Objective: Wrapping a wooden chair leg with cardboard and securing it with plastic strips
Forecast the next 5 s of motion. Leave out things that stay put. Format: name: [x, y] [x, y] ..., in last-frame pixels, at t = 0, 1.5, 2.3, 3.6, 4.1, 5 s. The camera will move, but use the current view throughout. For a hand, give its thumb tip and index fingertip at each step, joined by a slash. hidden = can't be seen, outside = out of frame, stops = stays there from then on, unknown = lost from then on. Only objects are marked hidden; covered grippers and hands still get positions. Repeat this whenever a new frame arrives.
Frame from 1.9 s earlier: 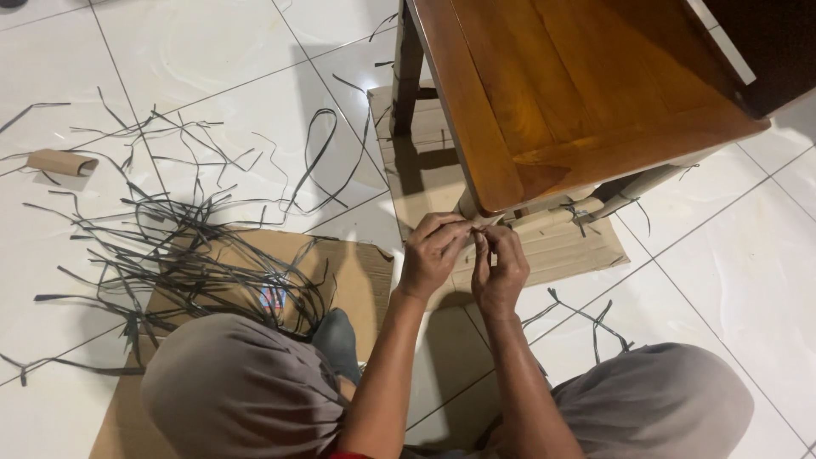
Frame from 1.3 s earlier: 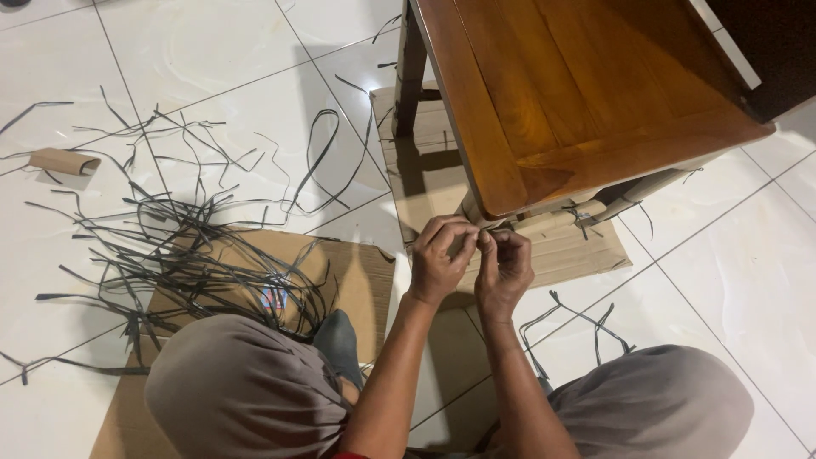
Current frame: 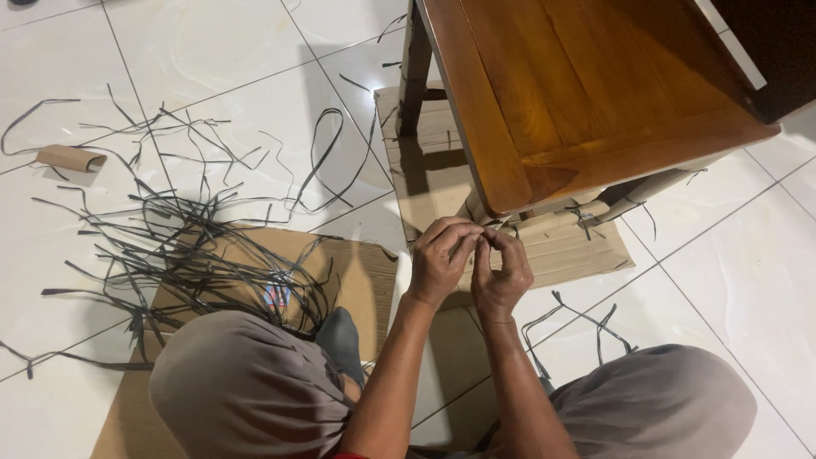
left hand: [474, 231]/[481, 230] [473, 225]/[475, 224] [471, 222]/[468, 223] [472, 225]/[468, 224] [476, 229]/[465, 220] [457, 228]/[456, 213]
right hand: [484, 236]/[486, 231] [481, 236]/[485, 234] [485, 252]/[479, 265] [492, 257]/[484, 279] [503, 257]/[490, 277] [515, 258]/[491, 275]

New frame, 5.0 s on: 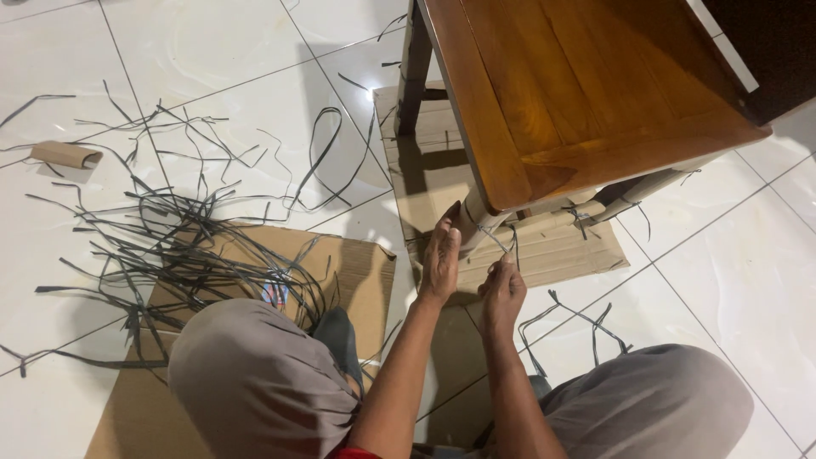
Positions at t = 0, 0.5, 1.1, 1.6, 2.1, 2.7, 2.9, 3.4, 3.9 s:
left hand: [456, 226]/[455, 212] [454, 227]/[459, 211] [449, 236]/[455, 221] [444, 240]/[450, 230] [409, 251]/[415, 256] [359, 282]/[362, 278] [340, 295]/[336, 286] [328, 303]/[318, 296] [313, 247]/[301, 239]
right hand: [513, 256]/[490, 274] [480, 266]/[467, 285] [470, 270]/[461, 288] [459, 268]/[451, 288] [428, 275]/[423, 292] [385, 306]/[381, 319] [371, 316]/[369, 323] [364, 336]/[369, 306] [359, 347]/[369, 307]

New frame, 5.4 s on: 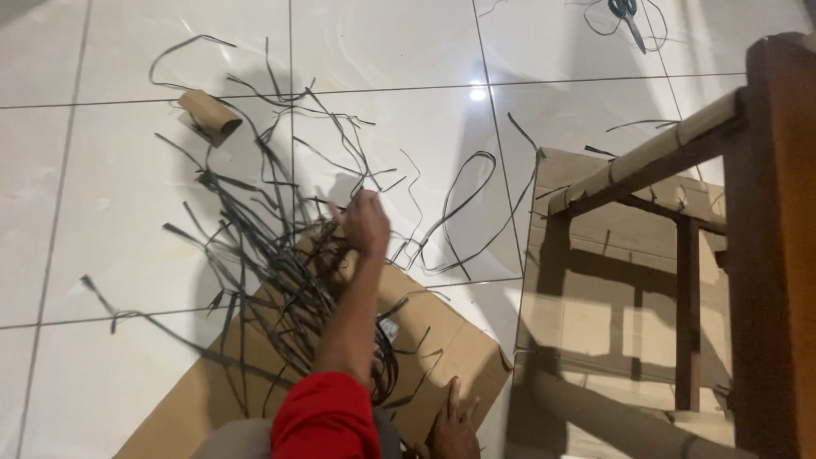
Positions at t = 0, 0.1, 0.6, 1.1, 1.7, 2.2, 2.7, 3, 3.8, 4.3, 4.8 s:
black plastic strip: [358, 191] [374, 217] [470, 324] [498, 379] [501, 392] [501, 393] [505, 401] [511, 401] [498, 416] [504, 405] [489, 407]
left hand: [375, 195]/[374, 197] [397, 207]/[403, 214] [477, 313]/[478, 315] [483, 311]/[475, 316] [501, 313]/[493, 312] [496, 319]/[491, 314] [481, 328]/[478, 324] [490, 334]/[489, 331] [486, 346]/[486, 343] [479, 348]/[479, 342] [446, 343]/[447, 339]
right hand: [416, 442]/[447, 395] [415, 437]/[446, 398] [478, 385]/[484, 368] [513, 398]/[506, 418] [513, 430]/[512, 431] [512, 436]/[512, 442] [529, 450]/outside [537, 454]/outside [526, 456]/[514, 456] [528, 443]/[527, 457] [533, 428]/[525, 435]

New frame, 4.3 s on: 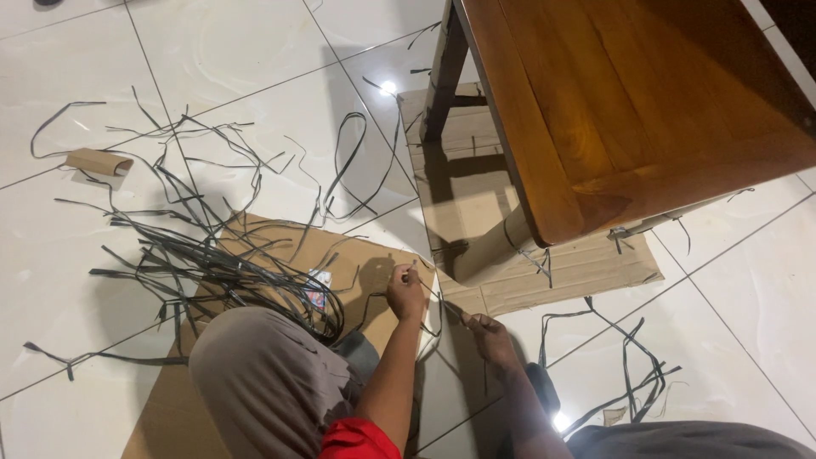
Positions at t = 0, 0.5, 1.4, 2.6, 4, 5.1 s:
black plastic strip: [444, 302] [443, 317] [512, 288] [494, 273] [487, 259] [487, 272]
left hand: [414, 270]/[414, 268] [388, 279]/[390, 276] [514, 268]/[492, 237] [499, 276]/[498, 221] [468, 246]/[469, 248] [465, 267]/[470, 265]
right hand: [465, 317]/[468, 328] [485, 322]/[481, 331] [516, 311]/[518, 311] [488, 279]/[492, 255] [487, 276]/[494, 257] [513, 274]/[511, 266]

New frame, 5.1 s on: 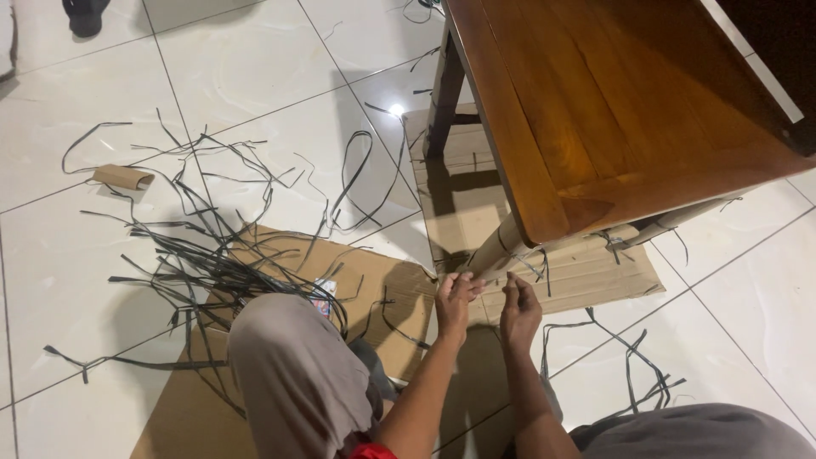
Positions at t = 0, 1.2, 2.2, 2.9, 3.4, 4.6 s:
left hand: [465, 275]/[470, 274] [488, 288]/[480, 285] [476, 288]/[475, 278] [473, 290]/[478, 279] [474, 279]/[478, 279] [484, 275]/[480, 275]
right hand: [510, 281]/[509, 274] [492, 293]/[488, 299] [486, 279]/[489, 283] [484, 286]/[481, 276] [485, 293]/[484, 283] [489, 282]/[489, 280]

